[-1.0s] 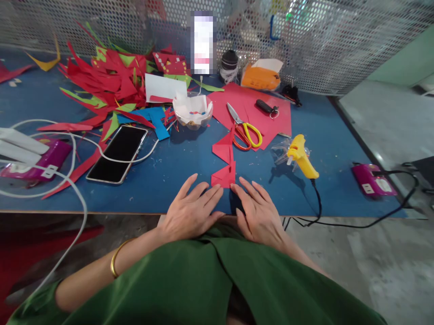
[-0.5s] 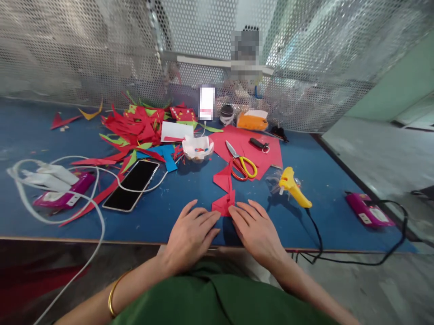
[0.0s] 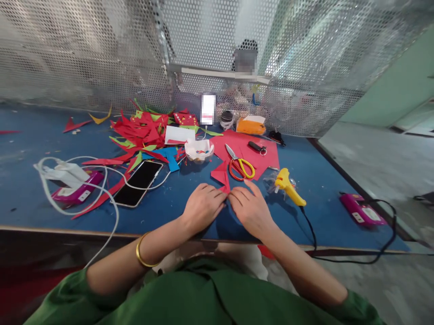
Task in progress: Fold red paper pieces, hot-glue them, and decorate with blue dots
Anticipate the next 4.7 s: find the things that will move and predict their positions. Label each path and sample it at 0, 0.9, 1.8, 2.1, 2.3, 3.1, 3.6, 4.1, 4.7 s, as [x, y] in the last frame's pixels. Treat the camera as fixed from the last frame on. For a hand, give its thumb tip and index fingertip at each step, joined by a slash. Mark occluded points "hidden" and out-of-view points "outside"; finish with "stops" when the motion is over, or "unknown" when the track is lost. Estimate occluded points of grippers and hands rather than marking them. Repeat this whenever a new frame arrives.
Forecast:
folded red paper piece: [223, 183] [215, 159] [221, 167] [222, 169] [220, 169] [206, 180] stops
white paper bowl of colored dots: [199, 150] [199, 150] [199, 150] [199, 150] [199, 150] [199, 151] [200, 153] [207, 156] [210, 160]
left hand: [226, 201]/[227, 197] [202, 153]/[200, 155] [208, 161]/[207, 166] unknown
right hand: [231, 198]/[226, 197] [234, 160]/[235, 161] [241, 159]/[237, 159] [240, 159]/[236, 159] [238, 160]/[235, 160] [231, 164]/[230, 167] [226, 168]/[224, 172] [226, 170]/[226, 171] [229, 169]/[228, 171]

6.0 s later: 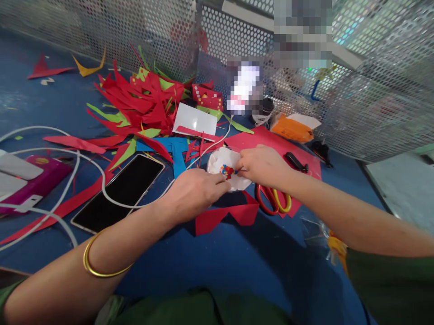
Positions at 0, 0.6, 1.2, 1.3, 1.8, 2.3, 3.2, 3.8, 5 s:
folded red paper piece: [227, 213] [227, 213] [227, 213] [227, 213] [227, 213] [227, 213] [247, 213] [250, 219] [251, 221]
yellow hot glue gun: [338, 247] [338, 247] [338, 247] [338, 247] [338, 247] [338, 247] [339, 237] [342, 237] [331, 203]
left hand: [218, 188]/[224, 189] [216, 187]/[224, 187] [217, 188]/[222, 189] [217, 187]/[223, 189] [223, 188]/[224, 188] [231, 186]/[235, 178] [253, 211]/[253, 200] [283, 216]/[275, 214] [290, 206]/[271, 200]
right hand: [240, 170]/[239, 173] [238, 169]/[240, 172] [239, 168]/[236, 171] [238, 169]/[235, 171] [242, 160]/[242, 164] [279, 172]/[269, 168] [338, 250]/[342, 238] [341, 248]/[343, 238] [296, 207]/[299, 199]

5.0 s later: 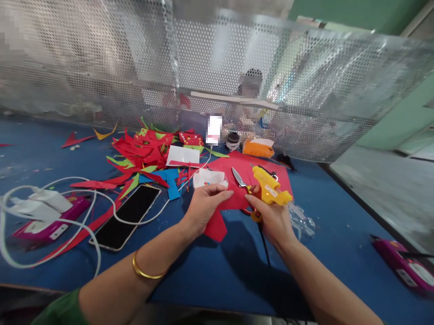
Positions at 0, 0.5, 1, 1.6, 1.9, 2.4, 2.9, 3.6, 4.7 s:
yellow hot glue gun: [270, 188] [278, 213] [255, 218] stops
left hand: [238, 191]/[232, 193] [234, 193]/[232, 195] [228, 189]/[225, 190] stops
right hand: [247, 193]/[253, 191] [253, 208]/[257, 202] [238, 226]/[245, 216] [238, 223]/[247, 217] [239, 223]/[248, 218] [238, 220]/[248, 215] [237, 221]/[248, 217] [237, 220]/[249, 217] [239, 220]/[251, 220]

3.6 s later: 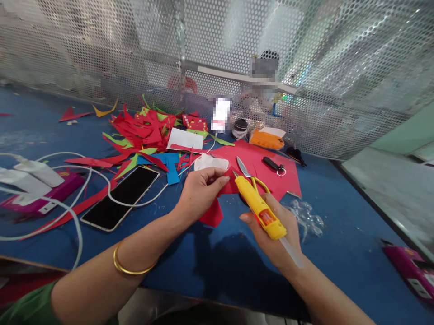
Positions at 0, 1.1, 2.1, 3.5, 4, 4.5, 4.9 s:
folded red paper piece: [216, 199] [216, 198] [216, 191] [184, 171] [180, 168] stops
yellow hot glue gun: [260, 208] [262, 209] hidden [306, 217] stops
left hand: [231, 177]/[230, 180] [229, 176]/[229, 178] [230, 171]/[226, 171] [186, 147]/[184, 146] [181, 145]/[181, 147] [183, 147]/[184, 149] [184, 148]/[184, 149]

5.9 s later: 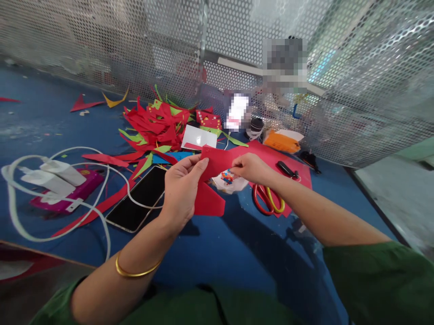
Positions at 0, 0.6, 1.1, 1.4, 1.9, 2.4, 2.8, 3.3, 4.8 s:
folded red paper piece: [206, 181] [205, 181] [206, 180] [208, 181] [226, 185] [229, 201] [237, 204] [237, 210] [239, 204]
small blue dot: [230, 171] [232, 167] [237, 162] [244, 158] [271, 177] [264, 191] [267, 188] [257, 192] [260, 195]
left hand: [212, 158]/[209, 157] [211, 157]/[208, 156] [211, 156]/[208, 156] [214, 158]/[210, 157] [237, 167]/[229, 164] [246, 183]/[242, 182] [252, 195]/[245, 195] [254, 199]/[253, 199] [251, 197]/[249, 200]
right hand: [233, 171]/[235, 178] [229, 170]/[230, 170] [235, 156]/[235, 162] [242, 153]/[242, 160] [270, 178]/[265, 176] [265, 191]/[262, 186] [269, 189]/[264, 185] [259, 196]/[256, 189] [262, 193]/[261, 194]

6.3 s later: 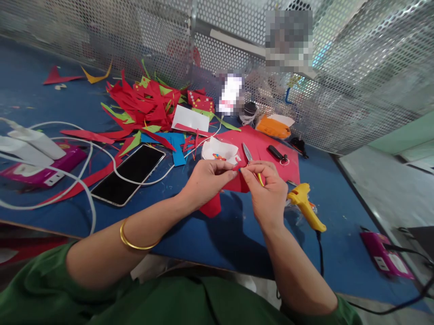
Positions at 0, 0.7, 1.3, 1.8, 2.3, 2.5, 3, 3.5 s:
folded red paper piece: [222, 188] [225, 187] [224, 181] [217, 183] [218, 182] [216, 181] [216, 183] [221, 180]
small blue dot: [240, 169] [241, 169] [238, 164] hidden hidden hidden [231, 162] [237, 158]
left hand: [240, 173]/[242, 175] [241, 170]/[240, 177] [240, 166]/[238, 170] [238, 158]/[232, 166] [238, 157]/[230, 167] [238, 158]/[229, 166] [237, 154]/[229, 168] [240, 157]/[235, 169]
right hand: [245, 169]/[245, 171] [259, 165]/[257, 164] [259, 162]/[258, 160] [240, 169]/[247, 159] [239, 170]/[244, 160] [239, 170]/[244, 160] [241, 171]/[246, 161] [245, 169]/[251, 159]

